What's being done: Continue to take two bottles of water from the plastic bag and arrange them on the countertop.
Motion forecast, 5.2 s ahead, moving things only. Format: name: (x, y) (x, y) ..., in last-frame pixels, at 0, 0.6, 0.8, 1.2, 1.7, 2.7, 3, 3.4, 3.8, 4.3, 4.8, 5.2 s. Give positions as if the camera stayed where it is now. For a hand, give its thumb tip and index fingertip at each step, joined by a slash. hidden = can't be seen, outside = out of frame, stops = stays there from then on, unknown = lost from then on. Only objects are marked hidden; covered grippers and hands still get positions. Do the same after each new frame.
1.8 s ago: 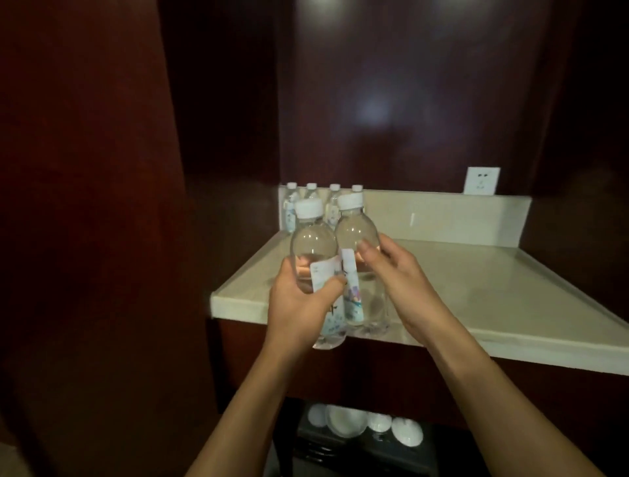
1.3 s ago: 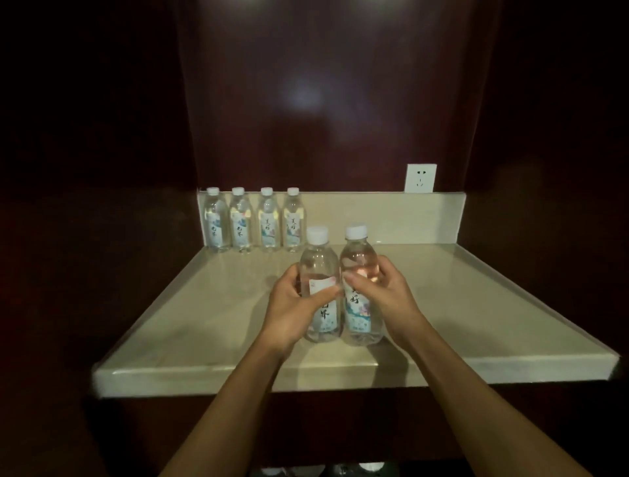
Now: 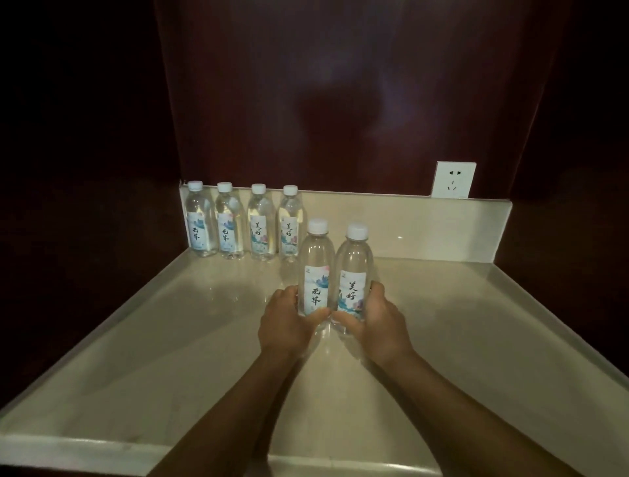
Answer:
clear water bottle with white cap: (316, 275) (325, 235) (326, 228) stops
clear water bottle with white cap: (352, 279) (353, 237) (354, 231) stops
left hand: (330, 309)/(309, 297) (330, 256)/(310, 250) (331, 251)/(313, 248) (330, 248)/(314, 246) (330, 248)/(312, 247) (329, 252)/(311, 245) (333, 252)/(311, 244) (328, 254)/(313, 249) (329, 255)/(313, 251) (322, 256)/(309, 250) (318, 254)/(312, 253) (311, 257)/(309, 267)
right hand: (332, 310)/(361, 296) (337, 264)/(357, 251) (340, 254)/(357, 251) (341, 252)/(356, 249) (341, 251)/(355, 249) (342, 256)/(357, 253) (342, 256)/(357, 251) (343, 256)/(358, 251) (339, 257)/(356, 250) (337, 258)/(355, 254) (341, 252)/(353, 247) (330, 251)/(332, 257)

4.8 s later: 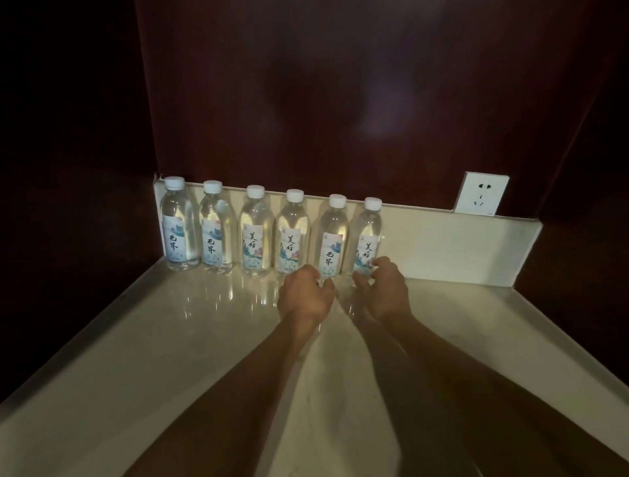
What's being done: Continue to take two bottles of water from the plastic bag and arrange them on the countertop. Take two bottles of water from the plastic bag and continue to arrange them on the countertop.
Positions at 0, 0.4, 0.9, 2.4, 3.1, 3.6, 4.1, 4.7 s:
left hand: (328, 276)/(319, 273) (326, 285)/(322, 297) (322, 420)/(319, 437) outside outside outside outside outside
right hand: (355, 274)/(367, 267) (349, 278)/(351, 285) (374, 392)/(363, 408) outside outside outside outside outside

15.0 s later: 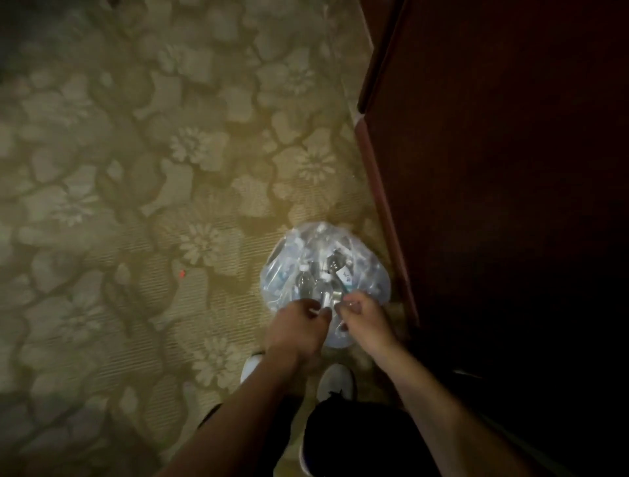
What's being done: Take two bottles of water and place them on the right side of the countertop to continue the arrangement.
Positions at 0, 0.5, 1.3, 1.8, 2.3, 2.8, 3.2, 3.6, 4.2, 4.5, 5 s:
clear water bottle with white cap: (344, 275) (343, 270) (336, 254) (315, 256) (321, 258) (320, 258) (346, 268) hidden hidden hidden hidden
clear water bottle with white cap: hidden hidden hidden hidden (333, 276) (350, 280) (453, 307) hidden hidden hidden hidden
left hand: (330, 305)/(324, 302) (324, 274)/(324, 265) (332, 268)/(338, 243) (320, 273)/(305, 257) (330, 279)/(313, 268) (335, 299)/(316, 269) (354, 397)/(341, 265) unknown
right hand: (331, 308)/(334, 305) (342, 278)/(355, 260) (322, 264)/(339, 246) (322, 269)/(332, 278) (317, 278)/(329, 278) (331, 276)/(352, 264) (438, 298)/(464, 235) unknown

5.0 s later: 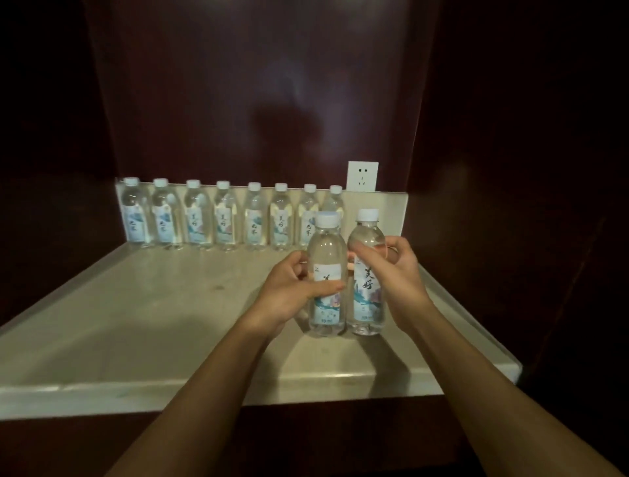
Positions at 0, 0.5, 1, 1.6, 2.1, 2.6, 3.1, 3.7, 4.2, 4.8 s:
clear water bottle with white cap: (327, 274) (347, 245) (363, 238) (366, 233) (366, 224) (363, 219) stops
clear water bottle with white cap: (367, 272) (376, 248) (390, 242) (390, 239) (389, 229) (385, 224) stops
left hand: (338, 290)/(323, 263) (358, 258)/(346, 240) (373, 253)/(360, 231) (375, 260)/(358, 250) (371, 248)/(355, 241) (363, 244)/(352, 239) (362, 244)/(350, 238) (362, 243)/(350, 240) (362, 244)/(349, 239) (364, 243)/(343, 236)
right hand: (352, 245)/(370, 244) (369, 233)/(380, 227) (375, 240)/(389, 222) (372, 263)/(388, 250) (374, 256)/(386, 247) (372, 248)/(383, 244) (370, 245)/(383, 243) (373, 245)/(384, 243) (375, 245)/(386, 243) (374, 244)/(389, 240)

